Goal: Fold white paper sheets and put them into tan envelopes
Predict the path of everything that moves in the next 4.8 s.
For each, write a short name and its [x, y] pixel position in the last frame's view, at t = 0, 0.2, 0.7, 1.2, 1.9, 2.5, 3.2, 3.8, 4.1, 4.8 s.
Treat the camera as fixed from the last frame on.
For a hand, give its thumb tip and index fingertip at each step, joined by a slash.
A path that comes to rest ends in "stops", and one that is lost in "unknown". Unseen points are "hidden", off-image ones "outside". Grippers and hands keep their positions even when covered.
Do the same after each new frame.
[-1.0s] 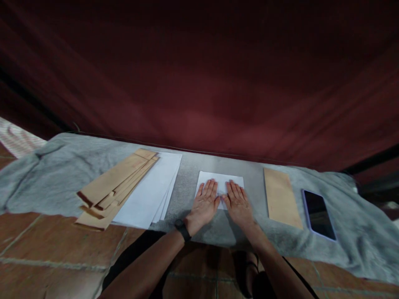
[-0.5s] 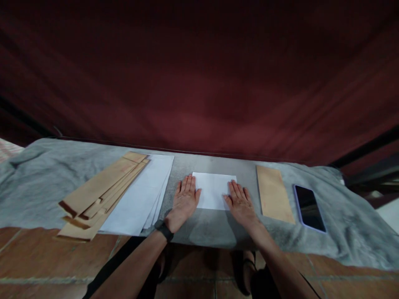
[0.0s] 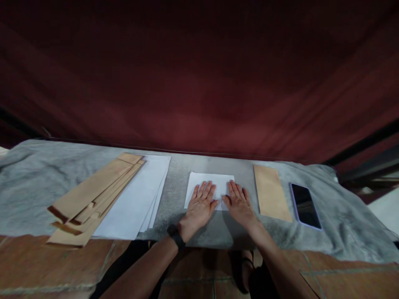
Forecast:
folded white paper sheet: [211, 191] [211, 191] [211, 191] [212, 191] [212, 191] [212, 191] [211, 191] [212, 188] [226, 171] [211, 191]
left hand: [217, 201]/[216, 187] [216, 200]/[214, 185] [216, 198]/[215, 185] [212, 188]/[214, 178] [208, 185]/[208, 175] [195, 187]/[193, 175] [205, 209]/[212, 195] [203, 201]/[210, 196] [185, 176]/[171, 160] [201, 196]/[201, 183]
right hand: [226, 197]/[228, 184] [230, 195]/[232, 183] [225, 193]/[224, 182] [211, 207]/[210, 194] [219, 211]/[215, 198] [231, 201]/[234, 188] [220, 206]/[219, 190] [212, 207]/[208, 194] [235, 180]/[228, 179] [224, 190]/[226, 190]

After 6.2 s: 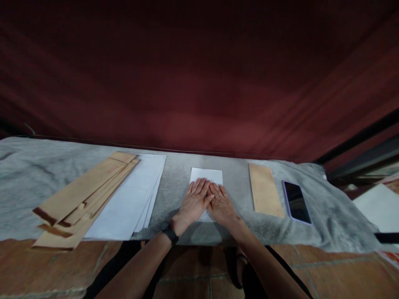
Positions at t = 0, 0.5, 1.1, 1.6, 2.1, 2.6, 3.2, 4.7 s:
folded white paper sheet: [206, 193] [206, 194] [206, 195] [206, 195] [206, 194] [207, 193] [207, 185] [205, 185]
left hand: [211, 195]/[210, 183] [199, 185]/[195, 173] [212, 195]/[212, 183] [200, 195]/[199, 182] [196, 225]/[208, 209] [190, 218]/[206, 203] [192, 189]/[194, 191] [204, 194]/[207, 182]
right hand: [206, 200]/[206, 187] [216, 196]/[219, 182] [211, 215]/[210, 198] [219, 227]/[215, 204] [219, 225]/[214, 207] [228, 216]/[215, 204] [223, 191]/[220, 193] [212, 192]/[210, 181]

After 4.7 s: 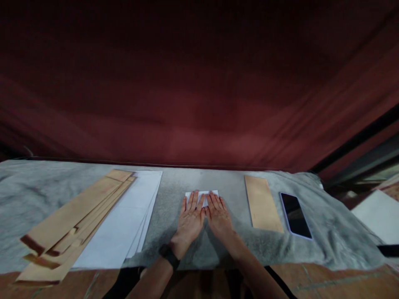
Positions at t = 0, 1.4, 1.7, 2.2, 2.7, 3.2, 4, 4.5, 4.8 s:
folded white paper sheet: [202, 201] [204, 203] [205, 199] [205, 190] [202, 199] [199, 202] stops
left hand: [201, 210]/[204, 197] [196, 207]/[188, 190] [192, 190]/[178, 178] [200, 194]/[200, 187] [183, 203]/[179, 186] [206, 212]/[205, 198] [223, 235]/[213, 213] [209, 228]/[206, 213] [204, 221]/[203, 204]
right hand: [209, 208]/[206, 196] [219, 205]/[216, 200] [221, 198]/[224, 201] [216, 198]/[212, 198] [221, 205]/[222, 204] [222, 211]/[224, 199] [197, 200]/[195, 192] [199, 200]/[195, 192] [204, 212]/[200, 202]

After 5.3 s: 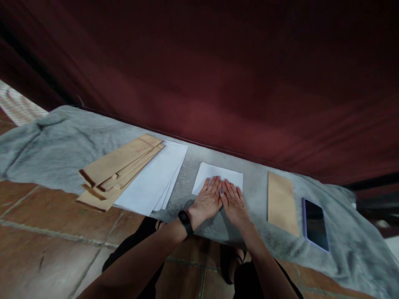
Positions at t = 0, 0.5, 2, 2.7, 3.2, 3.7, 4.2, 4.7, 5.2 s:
left hand: [220, 197]/[222, 183] [223, 196]/[225, 182] [216, 182]/[220, 172] [215, 179]/[217, 169] [213, 177]/[211, 165] [213, 176]/[210, 164] [226, 190]/[226, 176] [225, 189]/[226, 177] [223, 189]/[227, 177]
right hand: [223, 196]/[221, 184] [227, 192]/[227, 180] [222, 186]/[222, 175] [222, 184]/[224, 174] [226, 184]/[232, 174] [232, 186]/[240, 176] [234, 187]/[239, 177] [228, 186]/[231, 176] [224, 184]/[225, 174]

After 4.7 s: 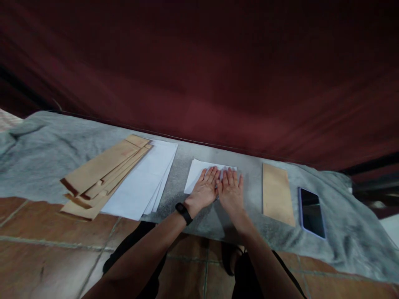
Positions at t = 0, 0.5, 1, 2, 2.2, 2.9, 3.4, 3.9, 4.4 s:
left hand: [218, 186]/[220, 173] [217, 186]/[220, 173] [211, 176]/[210, 165] [219, 182]/[219, 170] [217, 181]/[216, 169] [216, 181]/[216, 168] [213, 180]/[215, 169] [206, 173]/[200, 162] [202, 173]/[198, 162]
right hand: [221, 182]/[224, 171] [217, 180]/[218, 170] [218, 179]/[222, 169] [225, 180]/[233, 170] [225, 180]/[232, 169] [233, 180]/[238, 170] [218, 180]/[222, 170] [225, 181]/[231, 171] [227, 182]/[234, 172]

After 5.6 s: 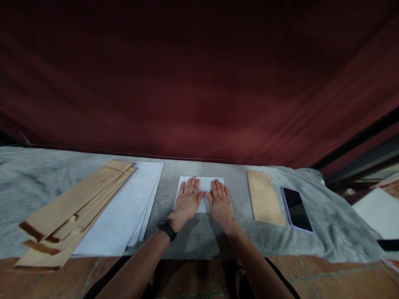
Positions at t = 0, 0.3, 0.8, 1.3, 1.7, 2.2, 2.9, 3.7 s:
left hand: [200, 193]/[198, 181] [196, 191]/[191, 179] [189, 188]/[184, 178] [209, 205]/[213, 190] [206, 203]/[207, 189] [201, 199]/[199, 186] [206, 197]/[205, 185] [209, 194]/[208, 182]
right hand: [209, 194]/[213, 182] [212, 194]/[218, 182] [219, 195]/[225, 184] [205, 199]/[205, 186] [211, 200]/[209, 188] [216, 200]/[218, 187] [218, 199]/[220, 187] [221, 198]/[221, 187]

